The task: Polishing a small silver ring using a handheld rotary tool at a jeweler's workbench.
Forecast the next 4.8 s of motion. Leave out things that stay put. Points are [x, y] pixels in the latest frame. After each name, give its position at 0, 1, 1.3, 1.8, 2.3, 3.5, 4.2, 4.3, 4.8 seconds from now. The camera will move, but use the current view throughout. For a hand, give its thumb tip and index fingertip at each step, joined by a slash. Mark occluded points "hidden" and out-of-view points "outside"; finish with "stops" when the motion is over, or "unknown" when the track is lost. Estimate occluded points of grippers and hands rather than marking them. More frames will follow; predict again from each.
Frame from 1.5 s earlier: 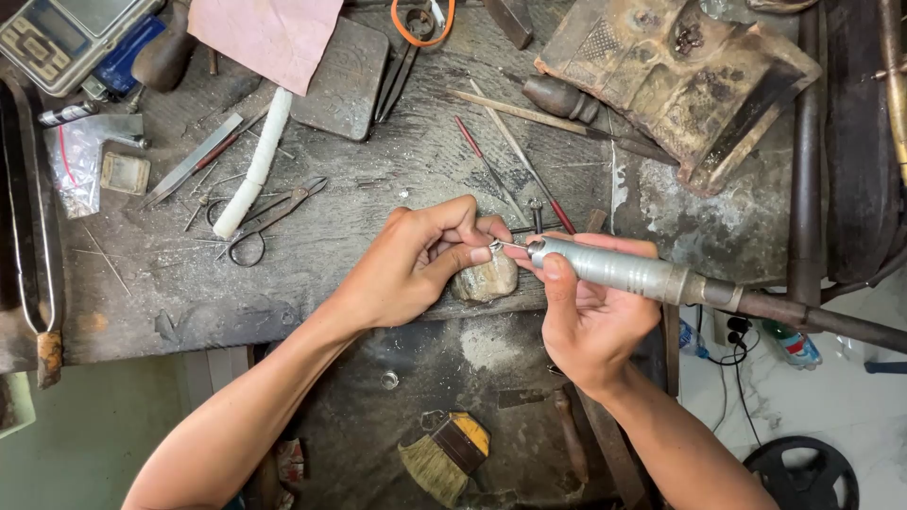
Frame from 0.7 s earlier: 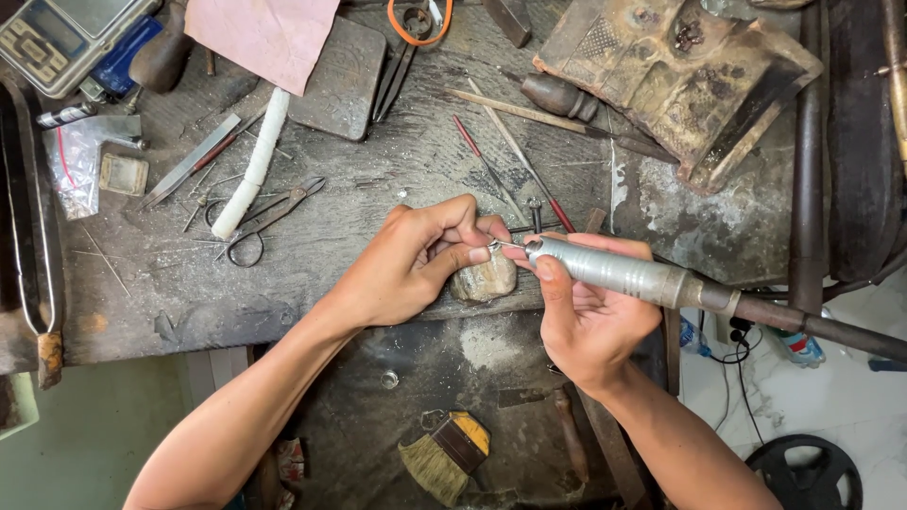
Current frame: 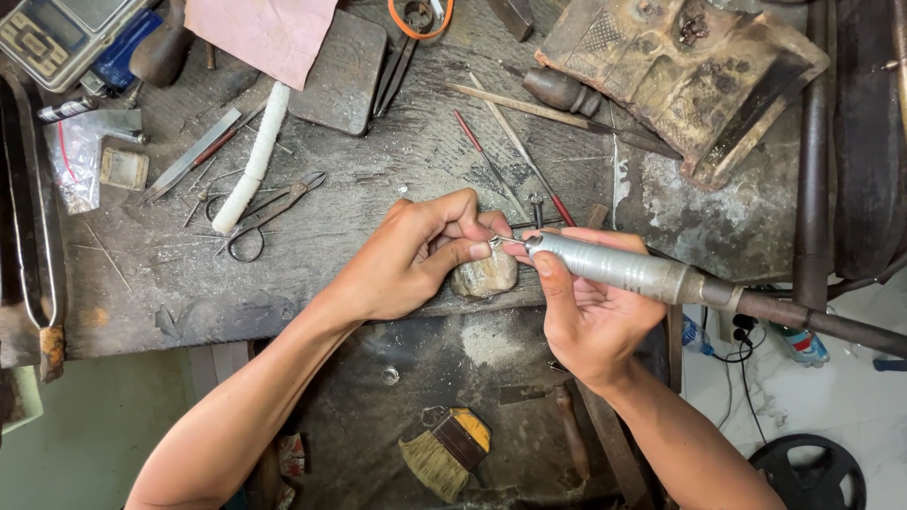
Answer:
silver rotary tool handpiece: [631, 272] [633, 276] [663, 279] [640, 270] [629, 268] [627, 273] [630, 261] stops
right hand: [538, 252]/[558, 227] [544, 255]/[560, 231] [597, 263]/[647, 245] [578, 262]/[597, 243] [565, 257]/[589, 238] [539, 258]/[564, 231] [556, 251]/[578, 229] [555, 251]/[575, 230] [540, 255]/[561, 228]

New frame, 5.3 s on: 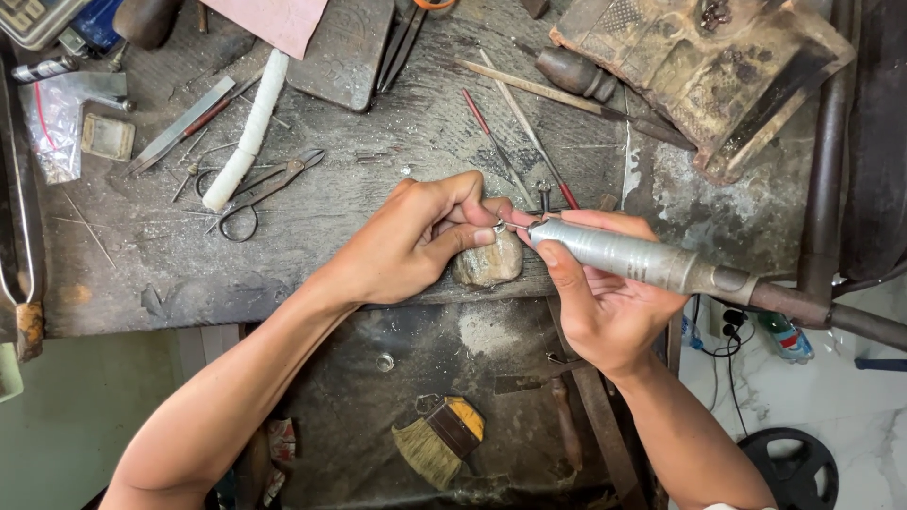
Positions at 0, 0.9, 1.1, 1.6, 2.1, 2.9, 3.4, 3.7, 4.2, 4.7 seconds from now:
silver rotary tool handpiece: [636, 259] [663, 257] [661, 256] [642, 255] [642, 256] [633, 263] [633, 261] [636, 258] [638, 257] [644, 268]
right hand: [547, 245]/[570, 219] [569, 244]/[598, 220] [569, 247]/[596, 220] [556, 248]/[580, 219] [560, 249]/[585, 220] [544, 251]/[569, 219] [539, 248]/[561, 220] [539, 246]/[561, 218] [538, 244]/[559, 218] [552, 255]/[578, 223]

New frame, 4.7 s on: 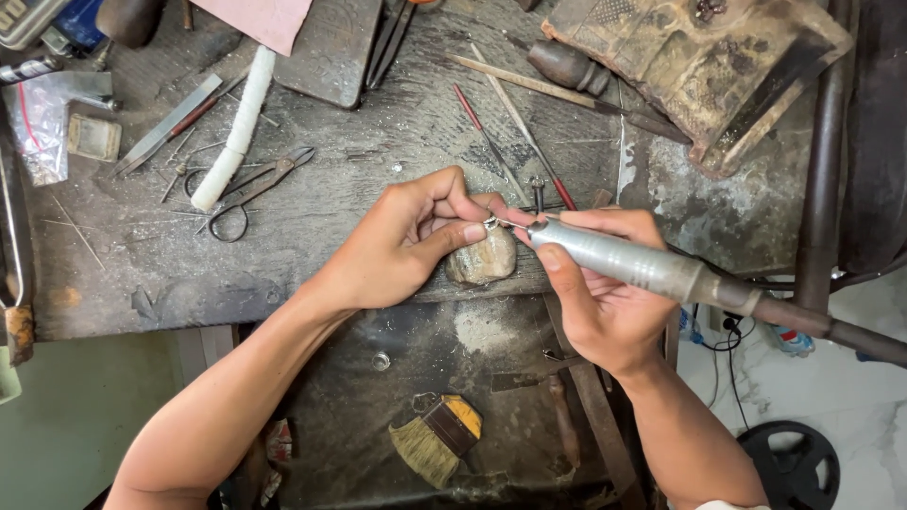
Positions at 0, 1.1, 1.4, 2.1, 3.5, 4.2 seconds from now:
left hand: [485, 224]/[469, 233] [486, 230]/[465, 239] [486, 230]/[471, 241] [479, 225]/[468, 222] [485, 233]/[468, 217] [488, 233]/[466, 188]
right hand: [545, 253]/[570, 220] [529, 242]/[549, 213] [532, 243]/[550, 213] [550, 265]/[575, 229] [538, 248]/[560, 211] [549, 250]/[580, 215]

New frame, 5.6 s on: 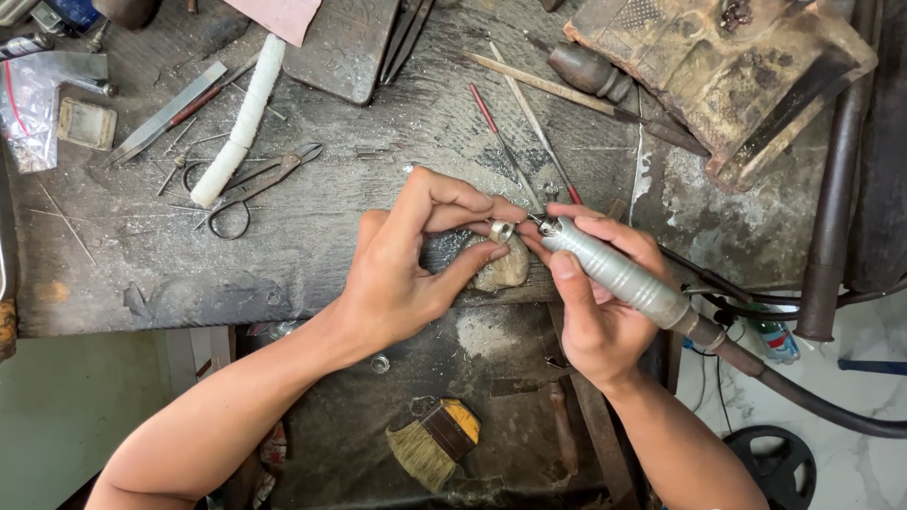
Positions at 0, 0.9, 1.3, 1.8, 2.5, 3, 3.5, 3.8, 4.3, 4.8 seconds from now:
small silver ring: [502, 231] [501, 232] [500, 233] [497, 225] [494, 213] [496, 211] [498, 211] [500, 213] [507, 232] [510, 233]
silver rotary tool handpiece: [631, 282] [638, 273] [649, 266] [646, 268] [653, 268] [654, 273] [661, 271] [659, 268] [662, 297] [655, 306]
left hand: [506, 248]/[480, 211] [507, 252]/[483, 214] [507, 251]/[483, 215] [506, 244]/[508, 233] [496, 228]/[500, 206] [495, 235]/[511, 196] [492, 227]/[513, 192] [493, 222]/[520, 191] [497, 236]/[515, 225] [500, 239]/[502, 238]
right hand: [561, 263]/[587, 229] [567, 256]/[596, 222] [578, 253]/[609, 227] [579, 253]/[613, 228] [583, 257]/[623, 224] [588, 262]/[627, 232] [605, 263]/[637, 236] [603, 261]/[639, 234] [593, 285]/[625, 261] [582, 285]/[620, 264]

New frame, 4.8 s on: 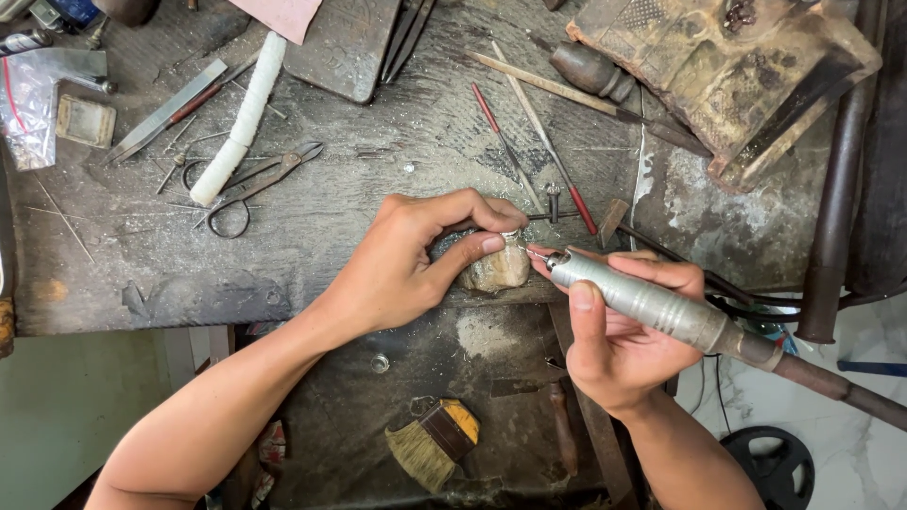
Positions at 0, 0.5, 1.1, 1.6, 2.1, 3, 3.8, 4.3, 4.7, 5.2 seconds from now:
small silver ring: [512, 234] [513, 239] [512, 238] [512, 240] [512, 239] [502, 224] [498, 216] [499, 220] [499, 217] [465, 199]
silver rotary tool handpiece: [658, 307] [652, 307] [648, 314] [651, 310] [663, 327] [656, 293] [658, 292] [658, 290] stops
left hand: [502, 240]/[504, 238] [505, 246]/[496, 246] [502, 244]/[489, 248] [499, 246]/[487, 250] [502, 242]/[492, 247] [502, 247]/[514, 210] [497, 240]/[500, 191] [505, 244]/[500, 191] [498, 238]/[493, 185] [453, 210]/[470, 150]
right hand: [584, 286]/[623, 265] [575, 284]/[622, 264] [560, 282]/[591, 252] [556, 279]/[586, 249] [568, 290]/[600, 262] [584, 279]/[601, 244] [590, 277]/[607, 246] [588, 278]/[606, 243] [586, 272]/[605, 242] [584, 269]/[606, 238]

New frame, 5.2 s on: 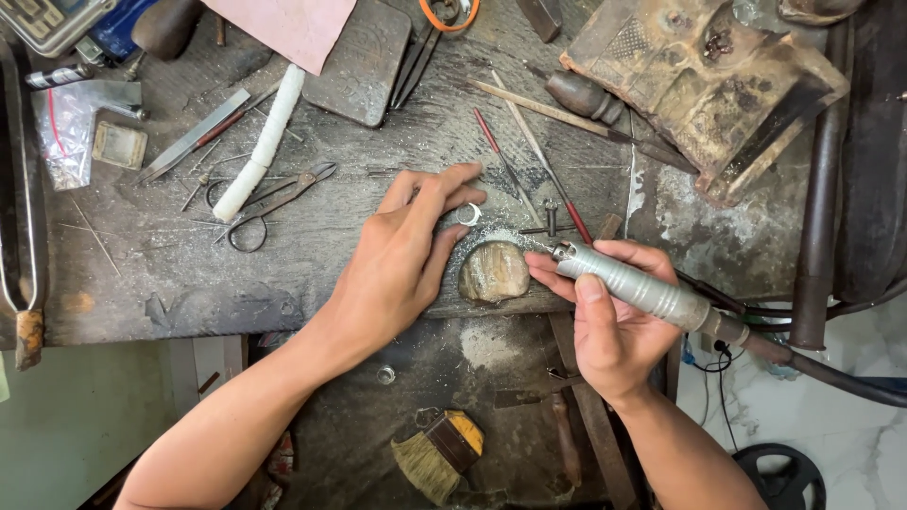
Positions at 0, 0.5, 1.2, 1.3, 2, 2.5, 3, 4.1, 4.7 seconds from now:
small silver ring: [469, 214] [468, 212] [468, 212] [468, 212] [494, 225] [513, 235] [510, 235] stops
silver rotary tool handpiece: [648, 292] [651, 295] [640, 317] [630, 315] [655, 300] [663, 292] [668, 296] [654, 299] [654, 302]
white wax stick: [265, 146] [280, 108] [482, 253] [486, 263] [352, 172] stops
left hand: [458, 224]/[474, 169] [315, 135]/[282, 119] [486, 275]/[489, 269] [492, 281]/[491, 283] [482, 222]/[486, 200] [508, 247]/[515, 223] [508, 251]/[512, 225] [501, 249]/[513, 226] [498, 248]/[505, 225]
right hand: [581, 278]/[601, 249] [583, 280]/[602, 252] [571, 313]/[595, 274] [562, 310]/[580, 272] [586, 289]/[605, 258] [605, 281]/[621, 249] [615, 282]/[631, 255] [582, 286]/[610, 261] [584, 287]/[609, 266]

